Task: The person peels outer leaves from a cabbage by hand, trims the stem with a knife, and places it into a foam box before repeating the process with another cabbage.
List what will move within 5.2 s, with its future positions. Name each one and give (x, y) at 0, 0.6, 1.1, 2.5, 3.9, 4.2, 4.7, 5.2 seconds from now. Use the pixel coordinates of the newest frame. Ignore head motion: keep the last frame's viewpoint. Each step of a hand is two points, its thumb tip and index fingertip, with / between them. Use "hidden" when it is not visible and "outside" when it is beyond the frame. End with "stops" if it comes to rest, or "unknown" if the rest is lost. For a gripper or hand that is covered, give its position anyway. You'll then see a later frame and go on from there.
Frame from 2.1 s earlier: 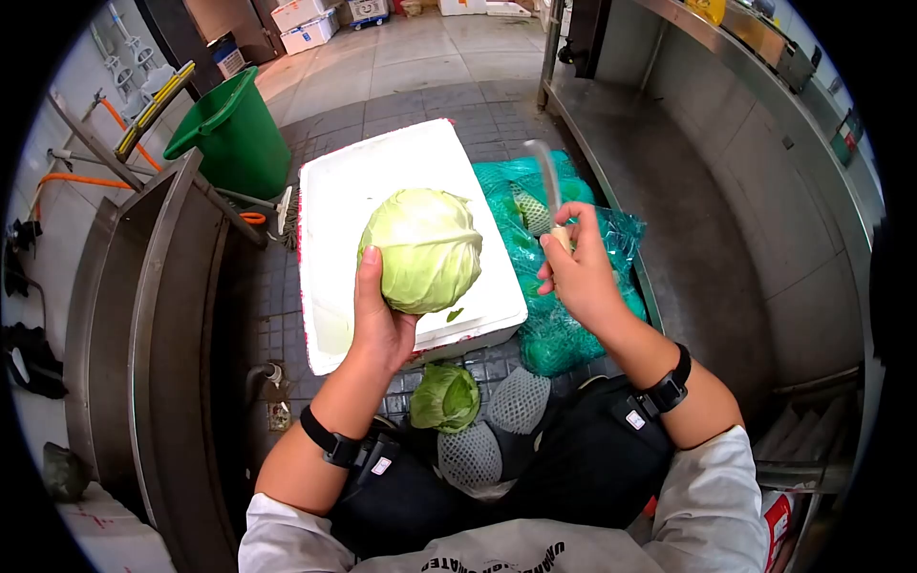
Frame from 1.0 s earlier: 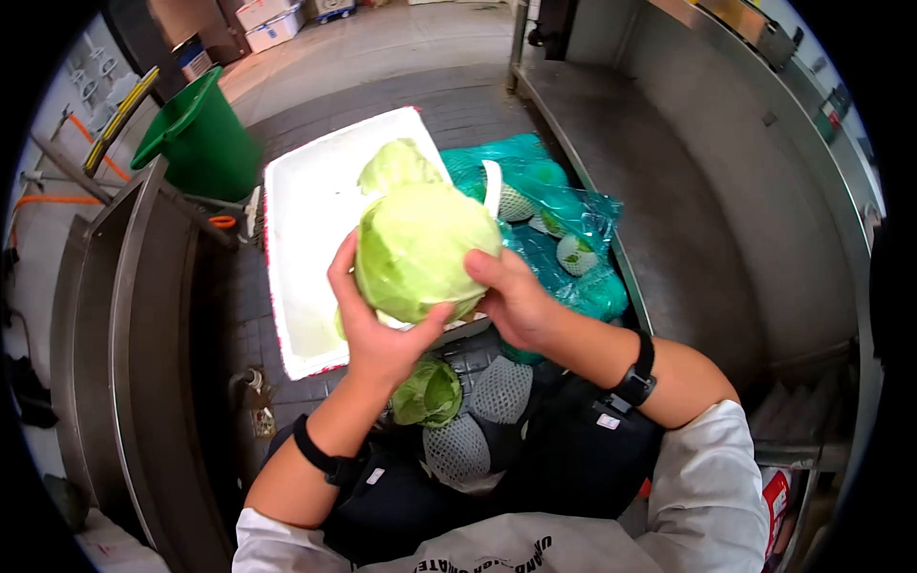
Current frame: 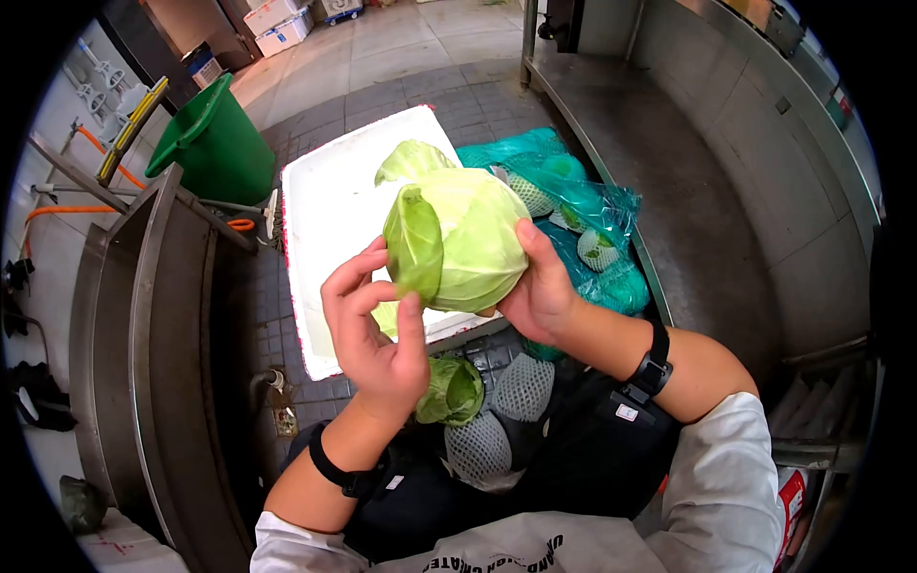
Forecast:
large pale green cabbage: (461, 241) (475, 256) (467, 254) (435, 286) (450, 277) (446, 284) (447, 305) (471, 304)
curved knife with wooden handle: hidden hidden hidden (505, 209) (501, 218) (494, 222) (465, 223) (436, 228)
large green cabbage leaf: (413, 241) (347, 246) (345, 256) (333, 243) (293, 287) (284, 292) (292, 295) (285, 280)
left hand: (419, 292)/(408, 282) (284, 246)/(292, 241) (311, 249)/(299, 229) (351, 252)/(412, 234) (399, 273)/(385, 231) (387, 266)/(368, 233) (391, 279)/(375, 259) (351, 251)/(360, 267)
right hand: (527, 210)/(467, 208) (555, 199)/(468, 209) (537, 200)/(459, 216) (465, 294)/(477, 214) (504, 292)/(474, 233) (497, 305)/(467, 240) (506, 279)/(455, 267) (529, 258)/(457, 263)

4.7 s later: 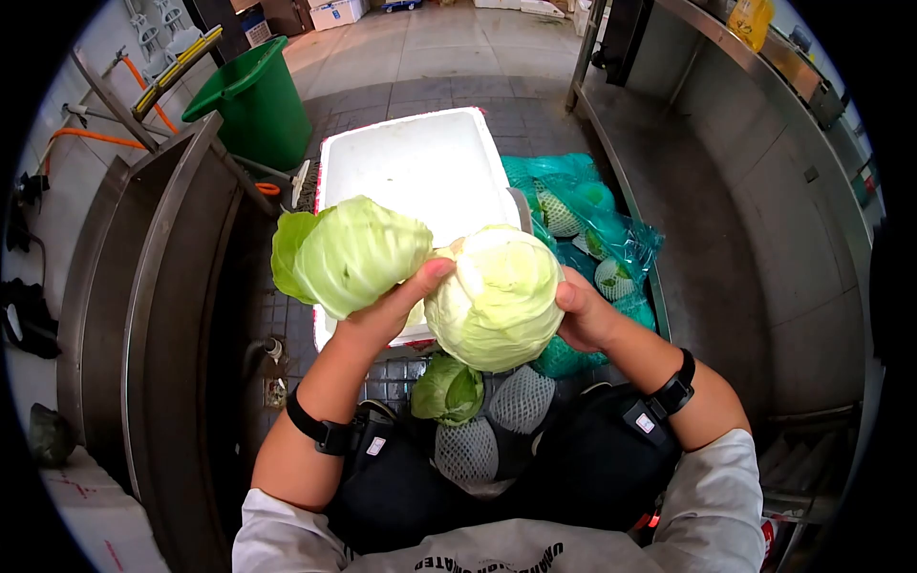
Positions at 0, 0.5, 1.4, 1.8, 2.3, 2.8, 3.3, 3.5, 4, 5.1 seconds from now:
large pale green cabbage: (494, 298) (513, 302) (584, 264) (546, 278) (493, 291) (474, 270) (499, 284) (487, 278) (494, 289) (487, 283)
curved knife with wooden handle: (524, 225) (494, 224) (506, 212) (535, 188) (591, 206) (581, 226) (581, 219) (576, 222) (527, 188) (555, 231)
large green cabbage leaf: (351, 256) (344, 241) (465, 376) (512, 376) stops
left hand: (449, 262)/(432, 241) (409, 228)/(411, 246) (493, 420)/(443, 420) (484, 274)/(545, 313) (417, 250)/(508, 247) (366, 262)/(447, 225) (393, 248)/(471, 232) (400, 265)/(434, 217) (501, 374)/(412, 230) (473, 301)/(433, 230)
right hand: (560, 283)/(501, 265) (580, 267)/(502, 262) (636, 212)/(554, 203) (649, 249)/(541, 228) (571, 319)/(555, 210) (526, 357)/(544, 222) (544, 323)/(547, 219) (543, 311)/(543, 221) (576, 319)/(514, 262) (541, 310)/(519, 243)

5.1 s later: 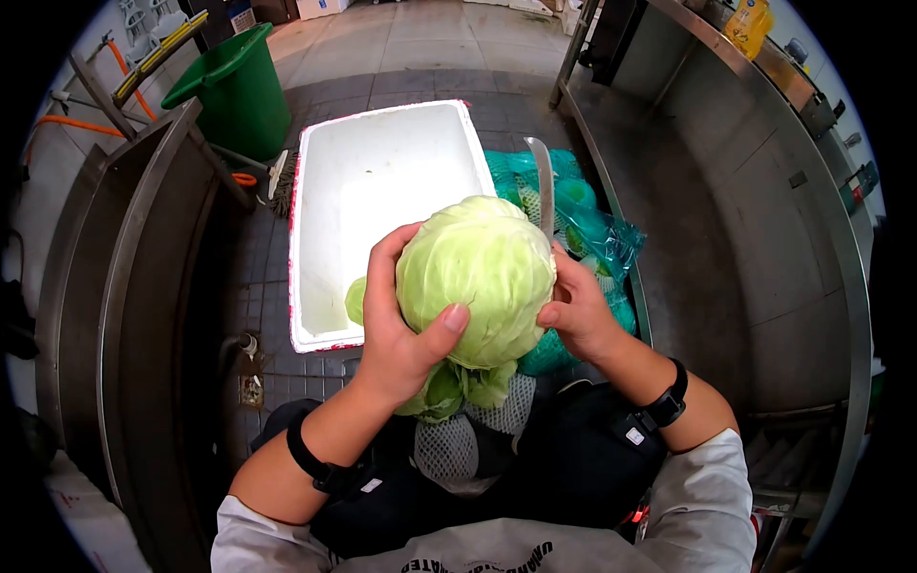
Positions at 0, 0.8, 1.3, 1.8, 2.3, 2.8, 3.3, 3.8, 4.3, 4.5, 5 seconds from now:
large pale green cabbage: (476, 282) (475, 281) (462, 258) (499, 248) (498, 239) (500, 239) (495, 247) (497, 243) (522, 259) (542, 241) (510, 254)
curved knife with wooden handle: (547, 229) (540, 244) (549, 245) (538, 268) (526, 290) (515, 313) (520, 318) (518, 316) hidden hidden hidden
small torn cabbage leaf strip: hidden hidden hidden hidden hidden (462, 264) (401, 249) (420, 266) (308, 229) (406, 342) hidden
left hand: (463, 302)/(419, 224) (476, 289)/(432, 239) (397, 232)/(446, 220) (515, 310)/(443, 230) (494, 295)/(486, 273) (470, 273)/(459, 271) (375, 228)/(369, 220) (402, 240)/(407, 231) (258, 222)/(280, 217) (421, 282)/(416, 297) (410, 243)/(413, 225)
right hand: (533, 311)/(508, 240) (526, 281)/(503, 263) (540, 252)/(501, 238) (576, 247)/(506, 228) (556, 249)/(496, 223) (551, 244)/(500, 225) (556, 242)/(502, 229) (561, 237)/(503, 233) (621, 248)/(528, 218) (641, 245)/(553, 214) (592, 248)/(524, 223)

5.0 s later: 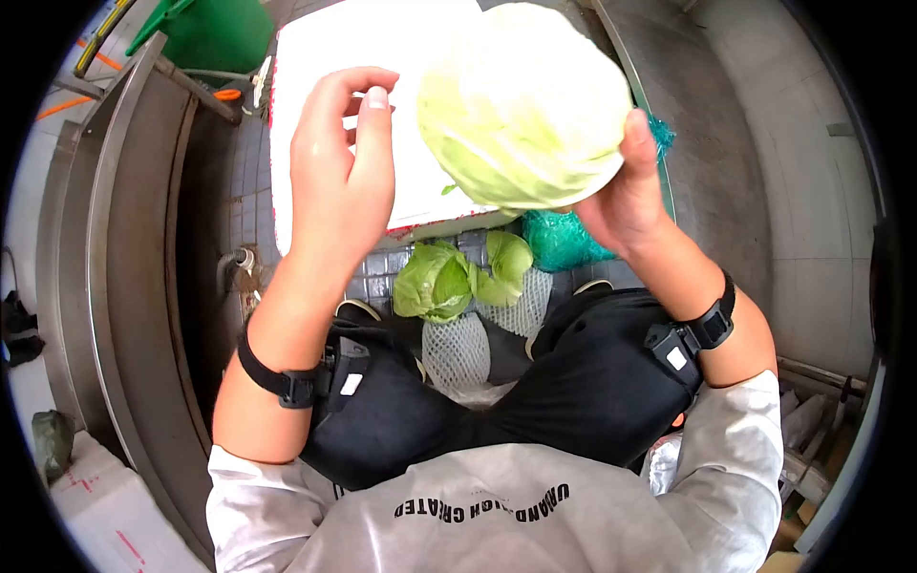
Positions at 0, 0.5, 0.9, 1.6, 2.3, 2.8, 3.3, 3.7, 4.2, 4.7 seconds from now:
large pale green cabbage: (524, 107) (483, 124) (490, 134) (473, 180) (462, 216) (470, 209) (488, 214) (486, 245) (524, 164) (597, 71)
curved knife with wooden handle: hidden (576, 108) (587, 115) (546, 115) (538, 134) (546, 129) (558, 128) (536, 158) (581, 82) (610, 181)
pale cabbage leaf piece: hidden hidden hidden (358, 139) (371, 205) (384, 252) (380, 222) (411, 283) (390, 178) (426, 303)
left hand: (384, 97)/(390, 77) (500, 163)/(493, 98) (478, 131)/(460, 102) (420, 164)/(389, 64) (417, 220)/(424, 153) (378, 142)/(381, 135) (405, 197)/(401, 171) (413, 237)/(400, 246) (372, 112)/(381, 126) (463, 277)/(444, 254)
right hand: (642, 102)/(543, 76) (537, 126)/(503, 103) (537, 124)/(512, 102) (499, 199)/(504, 131) (487, 257)/(494, 157) (492, 239)/(505, 155) (515, 240)/(519, 150) (503, 267)/(516, 186) (596, 140)/(533, 128) (704, 70)/(596, 45)

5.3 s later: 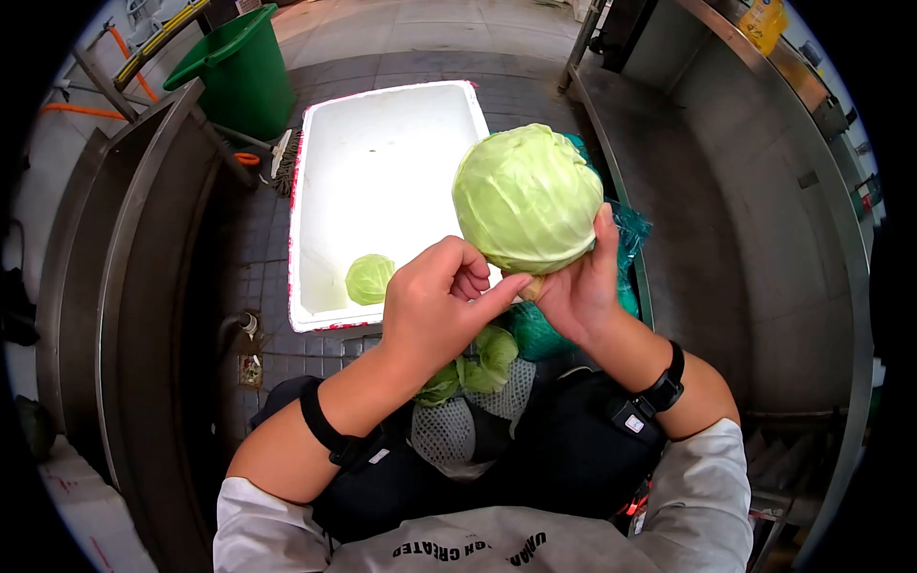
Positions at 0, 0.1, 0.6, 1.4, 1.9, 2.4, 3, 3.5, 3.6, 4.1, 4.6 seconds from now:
large pale green cabbage: (527, 199) (525, 196) (543, 200) (538, 229) (542, 257) (562, 277) (565, 304) (544, 338) (546, 346) (518, 376) (529, 335)
curved knife with wooden handle: (533, 286) (528, 284) (542, 290) hidden hidden hidden (480, 202) (482, 204) (488, 210) (501, 280) (553, 231)
pale cabbage leaf with thick rib: hidden hidden (453, 222) (432, 244) (401, 225) (376, 248) (432, 276) (415, 284) (414, 293) (418, 323) (329, 237)
left hand: (510, 277)/(475, 276) (504, 268)/(472, 269) (421, 215)/(419, 233) (445, 247)/(442, 221) (360, 179)/(358, 172) (413, 245)/(375, 193) (428, 277)/(473, 225) (471, 285)/(476, 239) (475, 295)/(477, 245) (436, 318)/(459, 302) (345, 181)/(368, 183)
right hand: (614, 195)/(530, 187) (612, 194)/(528, 186) (635, 197)/(538, 183) (621, 198)/(519, 189) (601, 202)/(515, 200) (564, 214)/(511, 215) (619, 236)/(531, 234) (617, 280)/(512, 268) (616, 290)/(519, 275) (596, 345)/(495, 310) (624, 344)/(523, 258)

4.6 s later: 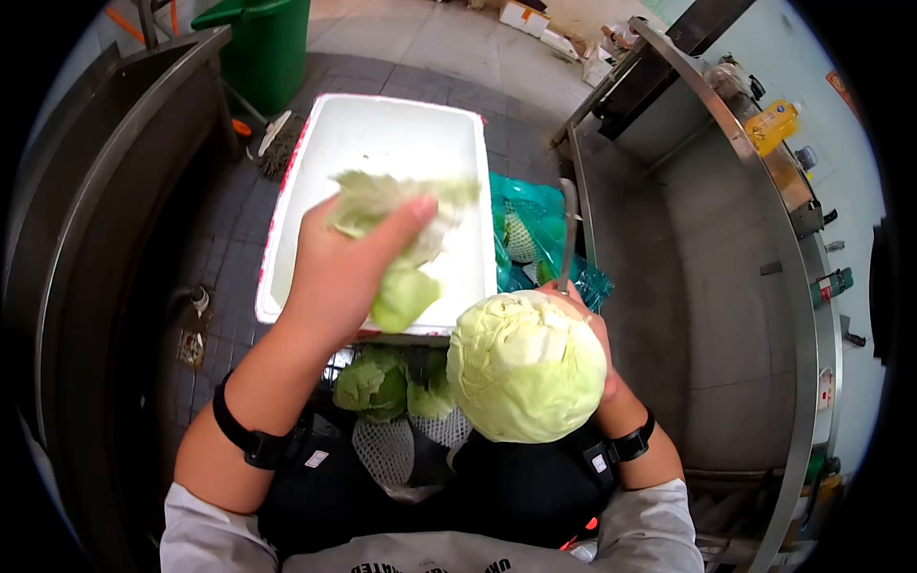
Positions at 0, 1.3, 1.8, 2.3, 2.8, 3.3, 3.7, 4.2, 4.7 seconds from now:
large pale green cabbage: (526, 367) (494, 323) (413, 232) (410, 312) (423, 336) (428, 330) (417, 247) (420, 277) (424, 279)
curved knife with wooden handle: (565, 279) (649, 269) (589, 282) (527, 301) (516, 321) (527, 325) (549, 311) (550, 319) (536, 322)
pale cabbage leaf with thick rib: (401, 236) (436, 409) (436, 409) (436, 409) hidden hidden hidden hidden hidden
left hand: (415, 184)/(427, 193) (418, 238)/(496, 263) (352, 189)/(419, 179) (362, 227)/(430, 250) (387, 244)/(453, 285) (395, 243)/(463, 280) (377, 214)/(457, 225) (429, 244)/(455, 240) (338, 204)/(458, 220)
right hand: (617, 383)/(523, 297) (636, 351)/(600, 260) (585, 298)/(588, 273) (529, 318)/(521, 300) (533, 323)/(521, 319) (538, 336)/(533, 341) (550, 318)/(540, 338) (548, 335)/(544, 353) (541, 343)/(532, 357)

